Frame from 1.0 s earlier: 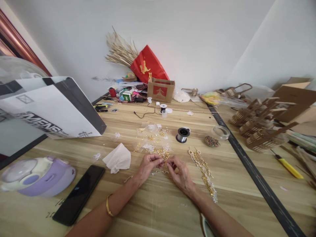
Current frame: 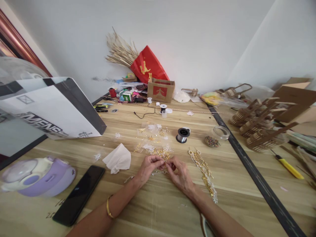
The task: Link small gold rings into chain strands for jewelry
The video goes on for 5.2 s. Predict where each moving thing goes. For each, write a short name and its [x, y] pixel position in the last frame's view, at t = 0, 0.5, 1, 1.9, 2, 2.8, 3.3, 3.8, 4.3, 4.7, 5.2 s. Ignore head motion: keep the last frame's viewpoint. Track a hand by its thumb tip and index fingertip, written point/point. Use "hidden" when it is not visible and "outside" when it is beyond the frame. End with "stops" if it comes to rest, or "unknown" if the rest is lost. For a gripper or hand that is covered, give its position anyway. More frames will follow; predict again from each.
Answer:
left hand: [166, 162]/[165, 163] [165, 162]/[165, 163] [165, 162]/[164, 164] [165, 161]/[164, 163] [166, 161]/[164, 164] [167, 162]/[165, 164] [166, 161]/[164, 163] [160, 155]/[159, 156] [157, 155]/[159, 155] [158, 156]/[160, 157] [160, 160]/[163, 160]
right hand: [167, 165]/[165, 167] [167, 165]/[165, 167] [167, 166]/[165, 168] [162, 169]/[164, 165] [162, 169]/[163, 166] [162, 169]/[163, 166] [166, 164]/[164, 165] [173, 156]/[173, 159] stops

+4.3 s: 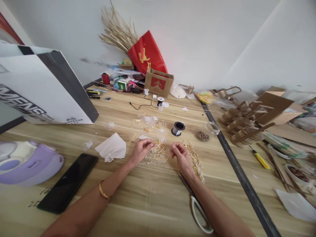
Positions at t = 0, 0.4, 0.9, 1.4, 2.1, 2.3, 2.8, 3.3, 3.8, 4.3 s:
thin beaded strand on clear thread: [149, 163] [149, 163] [149, 163] [138, 163] [163, 159] stops
left hand: [154, 145]/[155, 145] [155, 146]/[156, 147] [157, 150]/[159, 150] [164, 162]/[163, 165] [160, 160]/[161, 161] stops

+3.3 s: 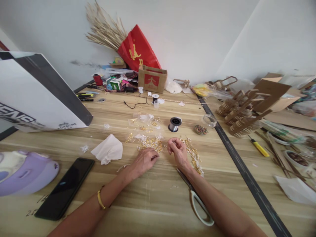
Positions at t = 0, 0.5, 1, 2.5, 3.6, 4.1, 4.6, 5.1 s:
left hand: [158, 157]/[159, 160] [158, 157]/[159, 160] [157, 157]/[159, 159] [160, 152]/[161, 159] [161, 152]/[162, 160] [160, 150]/[162, 160] [160, 154]/[161, 158] [155, 154]/[160, 153]

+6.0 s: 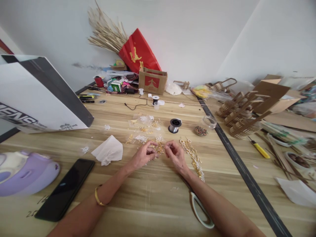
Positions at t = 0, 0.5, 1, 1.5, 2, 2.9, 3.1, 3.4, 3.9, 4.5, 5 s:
thin beaded strand on clear thread: [147, 164] [154, 163] [148, 164] [148, 163] [148, 163] [148, 163] [148, 163] [148, 163] [149, 164] [149, 165] [154, 165]
left hand: [158, 155]/[158, 147] [159, 158]/[157, 154] [160, 156]/[158, 153] [160, 158]/[159, 153] [160, 158]/[158, 152] [160, 155]/[158, 151] [160, 155]/[159, 151] [161, 155]/[159, 151] [162, 161]/[161, 153] [162, 160]/[161, 153] [159, 162]/[160, 153]
right hand: [166, 146]/[166, 149] [161, 153]/[158, 153] [163, 151]/[161, 151] [165, 147]/[164, 149] stops

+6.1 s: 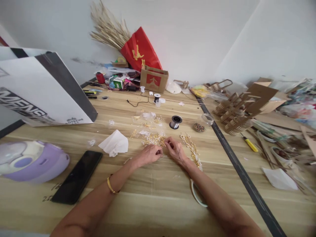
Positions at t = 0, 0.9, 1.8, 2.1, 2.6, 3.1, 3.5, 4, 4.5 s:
thin beaded strand on clear thread: [162, 157] [153, 156] [152, 156] [152, 155] [147, 155] stops
left hand: [160, 155]/[161, 158] [160, 147]/[160, 151] [156, 149]/[157, 151] [155, 145]/[155, 148] [147, 139]/[149, 139] [149, 141]/[148, 144] [151, 141]/[151, 144] [152, 141]/[152, 141] [149, 142]/[151, 143]
right hand: [166, 143]/[165, 145] [163, 148]/[161, 150] stops

